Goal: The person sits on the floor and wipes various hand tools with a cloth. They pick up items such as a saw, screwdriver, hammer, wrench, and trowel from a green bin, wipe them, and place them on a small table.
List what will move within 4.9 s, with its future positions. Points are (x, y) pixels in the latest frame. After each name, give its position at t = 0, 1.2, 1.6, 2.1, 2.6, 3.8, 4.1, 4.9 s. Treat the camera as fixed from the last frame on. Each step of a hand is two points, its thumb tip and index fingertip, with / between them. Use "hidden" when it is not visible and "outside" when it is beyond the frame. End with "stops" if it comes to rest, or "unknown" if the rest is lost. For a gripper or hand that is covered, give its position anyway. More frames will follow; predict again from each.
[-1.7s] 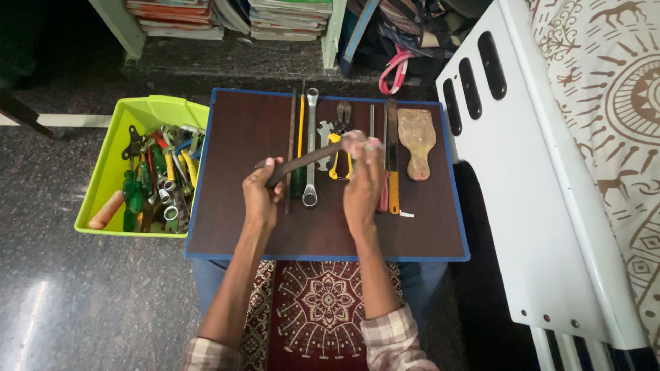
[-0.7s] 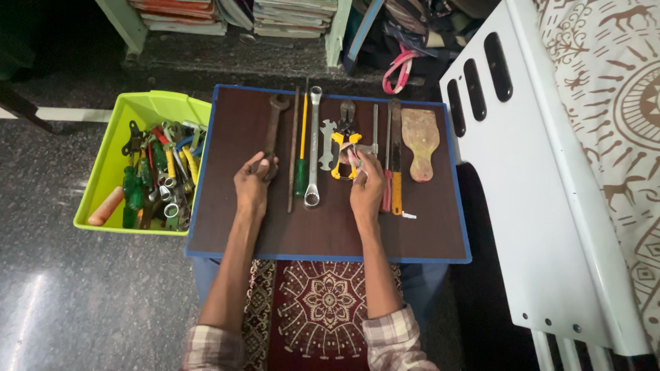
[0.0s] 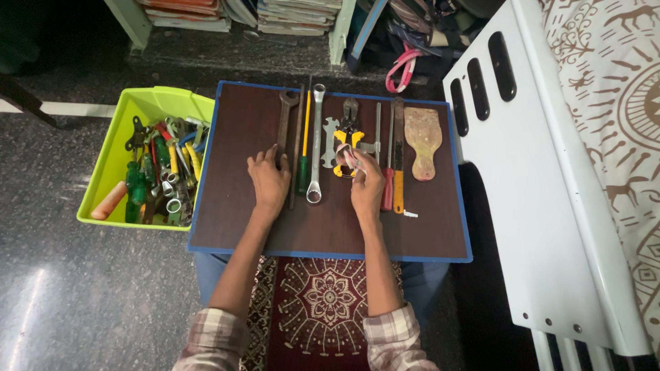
pink checked cloth: (349, 159) (344, 159) (343, 161) (347, 164) (340, 162) (343, 177) (363, 172) (360, 144)
yellow and black saw blade: hidden hidden hidden hidden hidden (318, 184) (357, 162) (336, 141)
left hand: (281, 157)/(275, 145) (286, 158)/(274, 142) (284, 156)/(278, 147) (232, 149)/(232, 146) (189, 174)/(174, 176) (326, 201)/(322, 151) (300, 182)/(301, 179) (272, 156)/(279, 157)
right hand: (363, 172)/(357, 151) (354, 169)/(348, 150) (356, 172)/(347, 153) (356, 171)/(347, 153) (353, 173)/(346, 154) (354, 159)/(345, 153) (379, 153)/(383, 146) (360, 162)/(363, 140)

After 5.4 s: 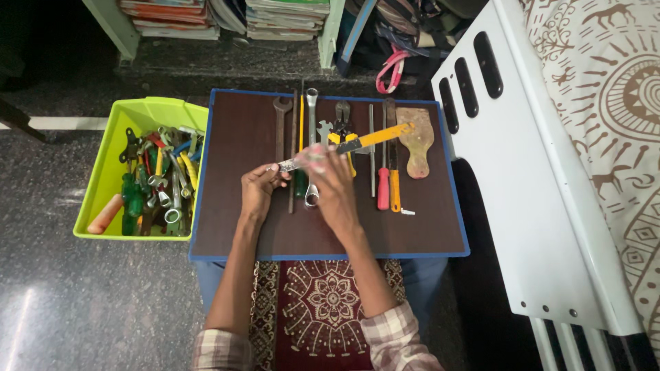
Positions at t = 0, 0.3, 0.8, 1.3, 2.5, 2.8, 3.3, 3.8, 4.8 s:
pink checked cloth: (312, 158) (397, 152) (337, 152) (335, 154) (385, 154) (386, 162) (381, 149) (334, 154) (324, 156)
yellow and black saw blade: (343, 147) (343, 153) (348, 150) (340, 151) (326, 157) (329, 161) (339, 152) (334, 151) (331, 153)
left hand: (274, 166)/(283, 166) (275, 166)/(284, 167) (279, 167)/(287, 168) (273, 164)/(284, 168) (254, 168)/(263, 176) (261, 162)/(268, 156) (269, 163)/(285, 161) (264, 164)/(283, 163) (257, 165)/(284, 162)
right hand: (325, 179)/(300, 163) (396, 169)/(395, 141) (341, 173)/(330, 149) (338, 178)/(327, 152) (376, 170)/(381, 152) (386, 172)/(391, 154) (367, 172)/(378, 144) (341, 180)/(322, 156) (330, 175)/(312, 156)

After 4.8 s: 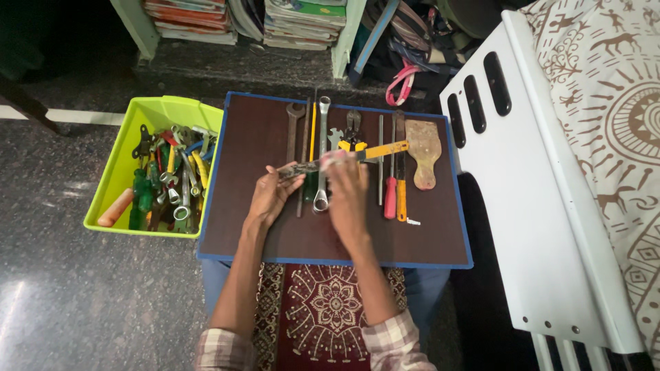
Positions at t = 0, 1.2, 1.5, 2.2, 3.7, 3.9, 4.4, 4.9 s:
pink checked cloth: (336, 161) (363, 159) (374, 163) (364, 160) (442, 189) (437, 188) (432, 187) (423, 183)
yellow and black saw blade: (343, 159) (351, 161) (353, 165) (352, 160) (265, 124) (273, 132) (275, 140) (277, 144)
left hand: (270, 166)/(296, 165) (284, 166)/(302, 168) (286, 167)/(302, 170) (286, 168)/(300, 169) (262, 167)/(256, 159) (268, 175)/(261, 165) (275, 188)/(273, 173) (263, 186)/(266, 167)
right hand: (341, 180)/(325, 160) (363, 175)/(358, 156) (381, 177)/(376, 158) (365, 174)/(369, 156) (466, 181)/(453, 172) (457, 181)/(449, 172) (446, 179)/(442, 169) (434, 174)/(430, 165)

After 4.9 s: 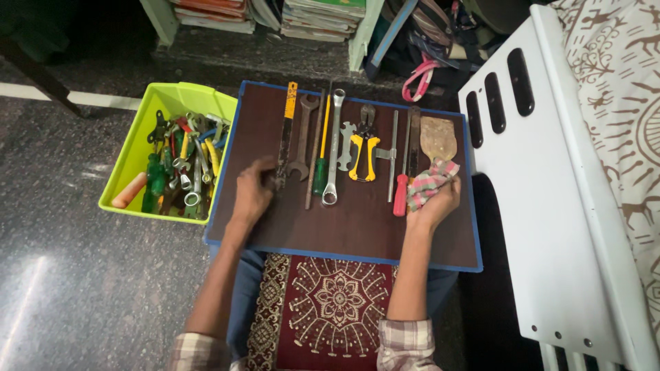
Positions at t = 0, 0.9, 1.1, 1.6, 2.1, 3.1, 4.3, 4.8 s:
pink checked cloth: (432, 183) (405, 178) (396, 178) (398, 179) (400, 181) (399, 182) (370, 175) (369, 179)
left hand: (270, 178)/(274, 160) (210, 171)/(198, 178) (210, 169)/(192, 175) (190, 168)/(184, 170) (170, 169)/(161, 165) (151, 147)/(143, 158) (308, 164)/(316, 161) (311, 169)/(316, 165)
right hand: (444, 175)/(440, 165) (421, 169)/(417, 158) (409, 170)/(403, 160) (409, 172)/(404, 161) (412, 172)/(407, 161) (412, 172)/(407, 161) (373, 164)/(376, 154) (373, 166)/(379, 158)

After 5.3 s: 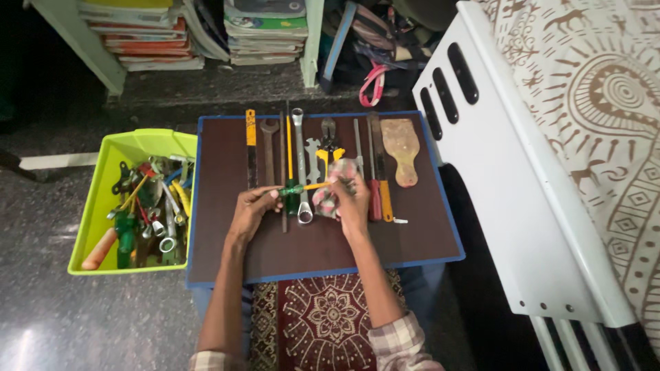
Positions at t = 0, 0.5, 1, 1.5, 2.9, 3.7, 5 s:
pink checked cloth: (333, 190) (302, 181) (323, 172) (327, 171) (362, 175) (307, 178) (316, 196)
small green-handled screwdriver with yellow shaft: (304, 188) (295, 185) (297, 183) (295, 183) (316, 174) (324, 171) (288, 189)
left hand: (275, 193)/(282, 189) (267, 192)/(277, 187) (267, 192)/(276, 186) (265, 193)/(274, 186) (287, 180)/(291, 188) (298, 187)/(304, 199) (260, 182)/(265, 201)
right hand: (334, 180)/(342, 167) (305, 194)/(297, 181) (326, 190)/(318, 173) (329, 188)/(324, 166) (353, 181)/(366, 165) (313, 194)/(305, 173) (325, 176)/(325, 165)

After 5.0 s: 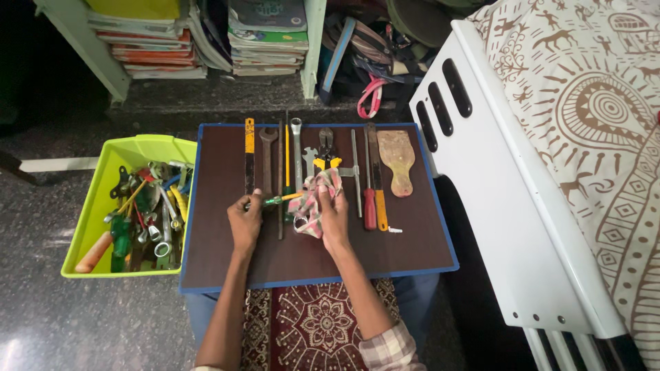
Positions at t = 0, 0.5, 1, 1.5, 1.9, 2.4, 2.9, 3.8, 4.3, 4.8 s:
pink checked cloth: (312, 205) (335, 193) (278, 203) (287, 195) (316, 192) (290, 190) (288, 192) (283, 202) (301, 193) (316, 196)
right hand: (322, 186)/(322, 174) (342, 182)/(340, 173) (293, 209)/(276, 202) (295, 210)/(279, 201) (329, 200)/(321, 175) (297, 204)/(282, 192) (302, 211)/(290, 189) (297, 218)/(285, 200) (311, 204)/(303, 190) (330, 205)/(328, 181)

